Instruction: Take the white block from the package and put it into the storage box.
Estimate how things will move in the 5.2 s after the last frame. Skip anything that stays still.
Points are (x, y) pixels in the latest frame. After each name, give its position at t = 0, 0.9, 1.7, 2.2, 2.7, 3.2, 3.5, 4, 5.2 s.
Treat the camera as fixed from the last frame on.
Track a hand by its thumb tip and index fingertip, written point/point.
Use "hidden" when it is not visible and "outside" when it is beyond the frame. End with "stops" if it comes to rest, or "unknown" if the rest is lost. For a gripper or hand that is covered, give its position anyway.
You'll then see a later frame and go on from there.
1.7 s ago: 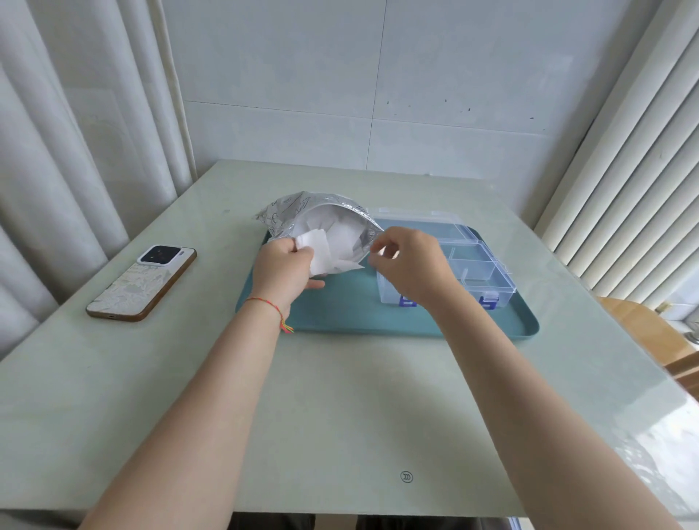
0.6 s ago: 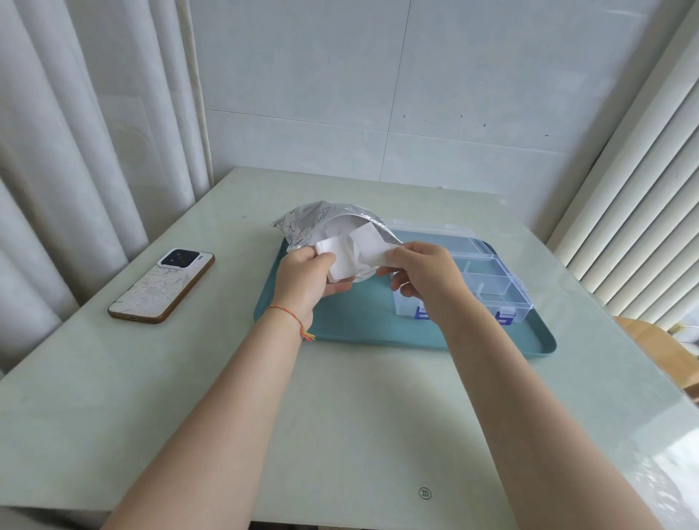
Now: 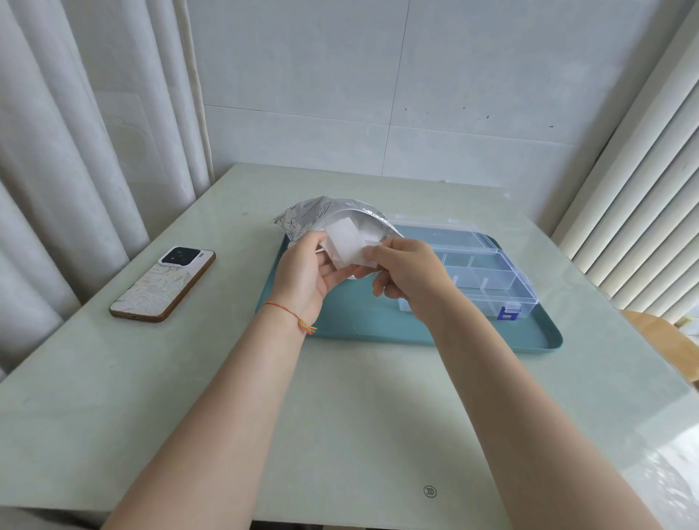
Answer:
stack of white square pads: (346, 243) (349, 258) (324, 268) (322, 268) (354, 250) (363, 244) (363, 246) (358, 262) (375, 295)
left hand: (330, 237)/(348, 237) (333, 254)/(346, 251) (317, 253)/(325, 263) (321, 257)/(308, 276) (339, 259)/(349, 255) (347, 253)/(363, 245) (346, 243)/(360, 245) (346, 254)/(358, 255) (381, 271)/(386, 279)
right hand: (367, 255)/(369, 259) (396, 247)/(382, 247) (373, 247)/(371, 239) (359, 254)/(361, 262) (382, 255)/(385, 251) (379, 257)/(391, 256) (374, 262)/(384, 260) (413, 229)/(416, 243) (378, 281)/(393, 279)

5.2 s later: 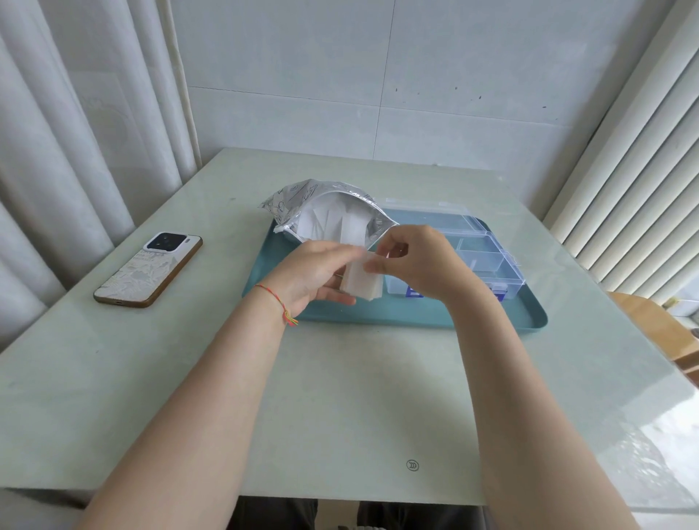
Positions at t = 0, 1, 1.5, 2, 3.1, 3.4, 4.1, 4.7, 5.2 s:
stack of white square pads: (362, 278) (347, 245) (351, 254) (361, 258) (385, 260) (399, 235) (432, 233) (435, 229) (445, 209)
left hand: (367, 254)/(372, 262) (332, 244)/(343, 244) (360, 244)/(365, 244) (380, 242)/(390, 234) (416, 246)/(414, 233) (433, 215)/(436, 204) (466, 218)/(465, 211) (465, 228)/(468, 224) (394, 234)/(389, 249)
right hand: (364, 263)/(380, 261) (376, 235)/(369, 230) (362, 247)/(366, 232) (350, 294)/(358, 216) (371, 284)/(372, 229) (375, 255)/(382, 201) (419, 254)/(418, 203) (450, 209)/(445, 210) (456, 208)/(453, 209)

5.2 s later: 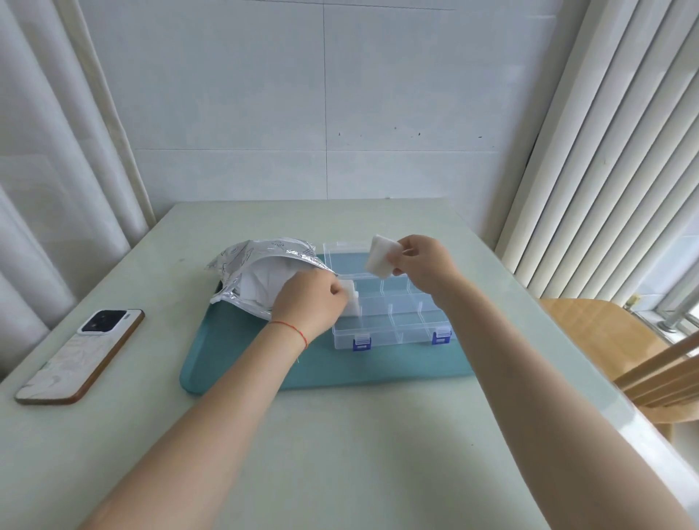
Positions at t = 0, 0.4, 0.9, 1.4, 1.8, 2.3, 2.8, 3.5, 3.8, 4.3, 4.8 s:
stack of white square pads: (382, 257) (367, 278) (372, 301) (368, 299) (368, 299) (368, 299) hidden hidden hidden hidden hidden
stack of white square pads: hidden hidden hidden hidden hidden hidden (293, 297) (311, 300) stops
left hand: (334, 289)/(330, 304) (329, 295)/(338, 292) (333, 296)/(331, 301) (323, 281)/(319, 288) (255, 292)/(260, 299) (244, 309)/(237, 321) (283, 292)/(267, 310) (297, 296)/(301, 301) (304, 306)/(317, 302) (303, 307)/(317, 311) (298, 307)/(311, 304)
right hand: (392, 255)/(390, 256) (379, 270)/(382, 263) (374, 292)/(378, 290) (356, 256)/(359, 274) (311, 293)/(303, 296) (284, 292)/(289, 294) (299, 298)/(304, 301) (354, 277)/(348, 282) (328, 295)/(332, 301) (315, 305)/(335, 306) (317, 301)/(323, 290)

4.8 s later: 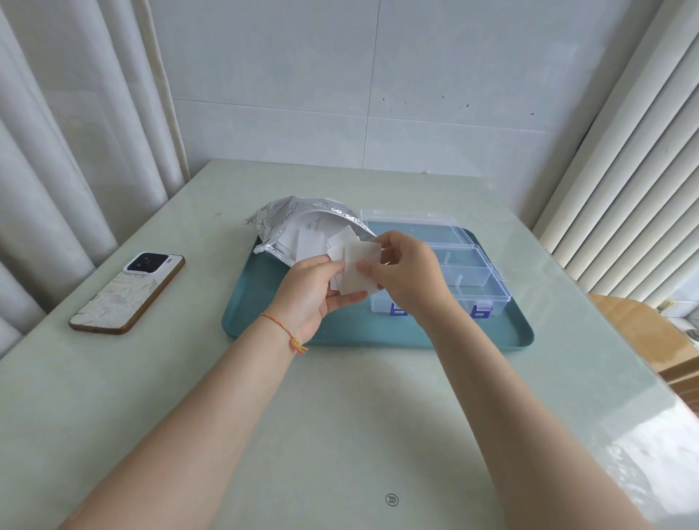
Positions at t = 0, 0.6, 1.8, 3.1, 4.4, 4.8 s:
stack of white square pads: (356, 264) (358, 271) (358, 260) (353, 257) (332, 269) (345, 280)
left hand: (342, 265)/(354, 265) (339, 274)/(358, 267) (341, 274)/(356, 270) (337, 252)/(361, 249) (347, 230)/(362, 244) (368, 233)/(381, 249)
right hand: (362, 261)/(367, 252) (369, 256)/(376, 255) (377, 250)/(370, 254) (359, 257)/(363, 259) (328, 300)/(338, 245) (325, 320)/(337, 252)

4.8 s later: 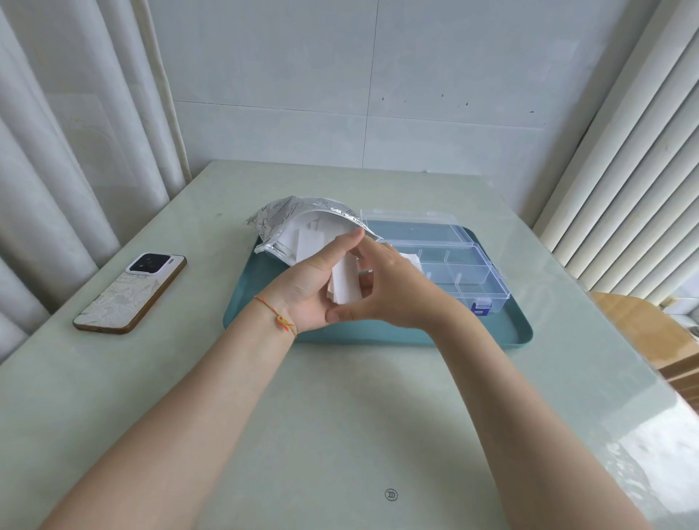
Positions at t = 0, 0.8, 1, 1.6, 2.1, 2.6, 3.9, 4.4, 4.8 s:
stack of white square pads: (344, 279) (354, 279) (348, 279) (358, 276) (353, 283) (353, 285) (378, 236) (410, 243) (427, 243)
left hand: (366, 232)/(379, 247) (373, 214)/(393, 249) (375, 214)/(380, 247) (387, 235)/(402, 255) (386, 228)/(396, 250) (390, 234)/(395, 255) (401, 263)/(402, 256) (426, 248)/(421, 246) (410, 240)/(411, 250)
right hand: (325, 318)/(336, 251) (332, 316)/(343, 249) (332, 318)/(346, 244) (330, 306)/(351, 258) (334, 312)/(342, 248) (332, 313)/(345, 258) (361, 235)/(373, 220) (428, 239)/(423, 248) (434, 239)/(433, 245)

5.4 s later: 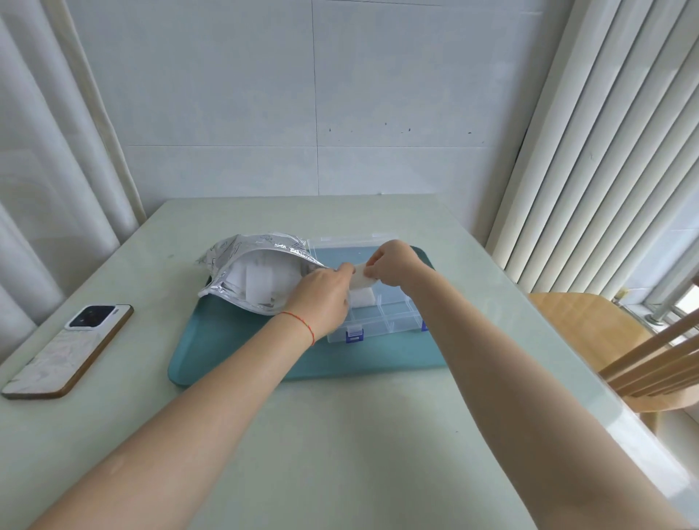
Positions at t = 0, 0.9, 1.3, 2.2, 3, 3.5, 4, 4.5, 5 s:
stack of white square pads: hidden hidden hidden hidden (272, 316) (272, 322) (241, 308) stops
left hand: (338, 290)/(346, 273) (334, 284)/(348, 282) (348, 289)/(352, 290) (232, 303)/(233, 313) (284, 288)/(309, 289) (290, 307)/(290, 298) (256, 296)/(263, 291) (249, 291)/(257, 293) (247, 294)/(256, 295)
right hand: (370, 271)/(375, 271) (376, 275)/(369, 290) (376, 278)/(378, 289) (255, 287)/(268, 288) (270, 304)/(285, 313) (263, 344)/(273, 292) (302, 294)/(296, 299) (277, 279)/(282, 289) (272, 278)/(287, 288)

